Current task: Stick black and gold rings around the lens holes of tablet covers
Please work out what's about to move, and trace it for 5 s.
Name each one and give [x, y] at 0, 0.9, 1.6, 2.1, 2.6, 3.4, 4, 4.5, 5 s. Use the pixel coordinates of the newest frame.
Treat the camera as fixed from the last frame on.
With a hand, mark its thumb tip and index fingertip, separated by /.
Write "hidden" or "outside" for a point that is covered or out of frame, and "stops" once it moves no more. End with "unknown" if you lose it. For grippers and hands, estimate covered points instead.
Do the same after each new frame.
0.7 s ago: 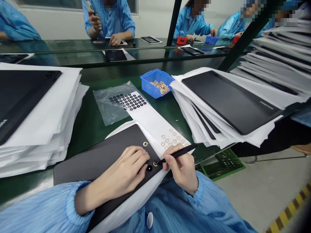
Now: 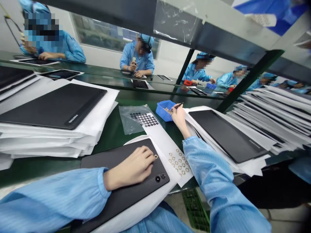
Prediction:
black tweezers: [177, 107] [140, 113] [147, 116] [147, 114] [142, 119] [143, 122] [152, 117] [171, 165] [168, 164]
clear plastic sheet of black rings: [138, 119] [135, 118] [136, 112] [133, 113] [134, 112] [136, 112] [138, 119] stops
left hand: [149, 161]/[151, 162] [131, 114]/[130, 116] [131, 112]/[135, 115] [139, 119]/[140, 120] [139, 119]/[140, 121] [140, 120]/[141, 121] [140, 126]/[136, 129] [157, 158]/[148, 161] [156, 159]/[147, 161]
right hand: [174, 105]/[174, 105] [135, 116]/[138, 120] [141, 120]/[143, 123] [141, 116]/[144, 119] [139, 121]/[140, 123] [139, 123]/[141, 125] [149, 124]/[151, 128] [166, 174]/[168, 178] [165, 172]/[169, 176]

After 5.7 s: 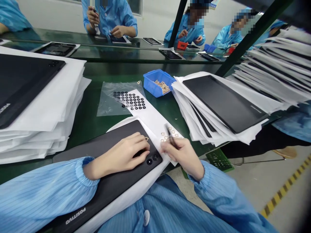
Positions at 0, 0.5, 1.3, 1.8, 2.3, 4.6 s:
black tweezers: [171, 137] [176, 154] [180, 154] [155, 100] [109, 91] [288, 108]
bundle of black tablet covers with white liners: [224, 102] [224, 102] [224, 102] [224, 102] [224, 102] [231, 103]
left hand: [148, 151]/[148, 154] [145, 156]/[155, 159] [145, 154]/[152, 161] [145, 154]/[149, 160] [143, 152]/[147, 154] [229, 118]/[218, 118]
right hand: [162, 144]/[162, 154] [168, 148]/[167, 158] [162, 153]/[164, 159] [136, 108]/[144, 111] [104, 101]/[109, 102] [275, 104]/[264, 114]

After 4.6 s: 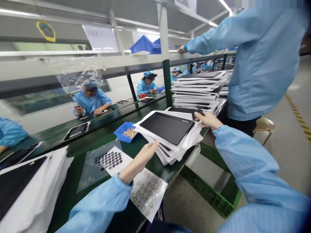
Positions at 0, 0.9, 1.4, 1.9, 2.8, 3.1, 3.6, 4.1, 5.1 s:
black tweezers: [201, 113] [191, 108] [210, 118] [158, 190] [152, 155] [153, 155] [150, 156] [146, 173] [147, 176]
bundle of black tablet covers with white liners: [167, 128] [169, 121] [164, 130] [147, 156] [98, 228] outside stops
white sheet of gold rings: [138, 183] [138, 183] [138, 183] [150, 176] [141, 162] stops
gold ring sticker: hidden hidden hidden hidden hidden hidden [143, 177] [133, 198] [130, 196]
left hand: [162, 141]/[161, 143] [157, 124]/[158, 124] [153, 136]/[152, 134] unknown
right hand: [194, 114]/[196, 121] [184, 110]/[196, 116] [197, 119]/[198, 130] [166, 186]/[149, 184] [144, 152]/[148, 161] [146, 156]/[150, 158] [145, 157]/[147, 164] [142, 173]/[143, 180] [140, 180]/[140, 184]

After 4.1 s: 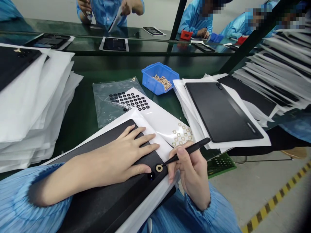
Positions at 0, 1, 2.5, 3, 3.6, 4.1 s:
black tweezers: [187, 151] [195, 160] [213, 56] [141, 82] [107, 95] [108, 85]
gold ring sticker: [159, 168] [160, 168] [174, 88] hidden hidden hidden
left hand: [151, 169]/[160, 146] [143, 180]/[161, 166] [134, 150]/[137, 128] [116, 124]/[121, 122] [94, 99]/[91, 98] [99, 95]/[97, 94]
right hand: [180, 147]/[177, 155] [178, 157]/[178, 163] [195, 55]/[193, 65] [141, 69]/[139, 71] [103, 100]/[109, 101] [103, 90]/[107, 94]

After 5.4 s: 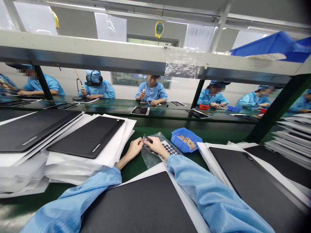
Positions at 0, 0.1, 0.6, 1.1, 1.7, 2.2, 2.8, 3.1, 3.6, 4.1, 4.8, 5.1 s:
black tweezers: [149, 139] [150, 139] [152, 137] [155, 138] [158, 139] [155, 139] [150, 140] [150, 140] [153, 139] [171, 153] [212, 227] [202, 229]
black lens ring: hidden hidden hidden hidden hidden hidden hidden hidden hidden [166, 169] outside outside
left hand: [145, 142]/[143, 141] [145, 142]/[143, 141] [141, 143]/[139, 141] [145, 147]/[144, 143] [140, 141]/[136, 138] [144, 141]/[143, 141] [145, 140]/[146, 141] [146, 141]/[146, 142] [145, 142]/[143, 141] [148, 154]/[144, 143] outside outside
right hand: [144, 141]/[146, 143] [145, 140]/[147, 141] [150, 140]/[151, 139] unknown

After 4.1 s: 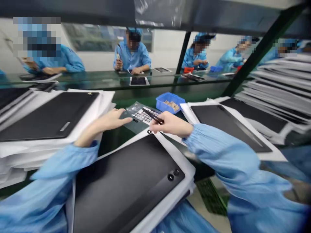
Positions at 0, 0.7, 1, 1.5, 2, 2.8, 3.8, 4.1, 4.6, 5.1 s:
black tweezers: [153, 116] [187, 163] [180, 166] [212, 160] [207, 171] [209, 174] [208, 173] [208, 173] [207, 169] [207, 169]
black lens ring: [149, 131] [176, 174] [176, 173] [176, 173] hidden hidden hidden hidden [177, 172] [177, 171]
left hand: [131, 123]/[127, 114] [164, 182]/[171, 181] [166, 182]/[174, 179] [165, 180]/[178, 177] [170, 177]/[175, 173] [166, 178]/[176, 172] stops
right hand: [151, 130]/[154, 133] [179, 172]/[182, 177] [178, 171]/[190, 175] [203, 153]/[192, 170] [185, 166]/[188, 172] [185, 168]/[188, 173] [186, 166]/[188, 173] [187, 166]/[189, 172] [189, 166]/[189, 170] [188, 169]/[189, 171]

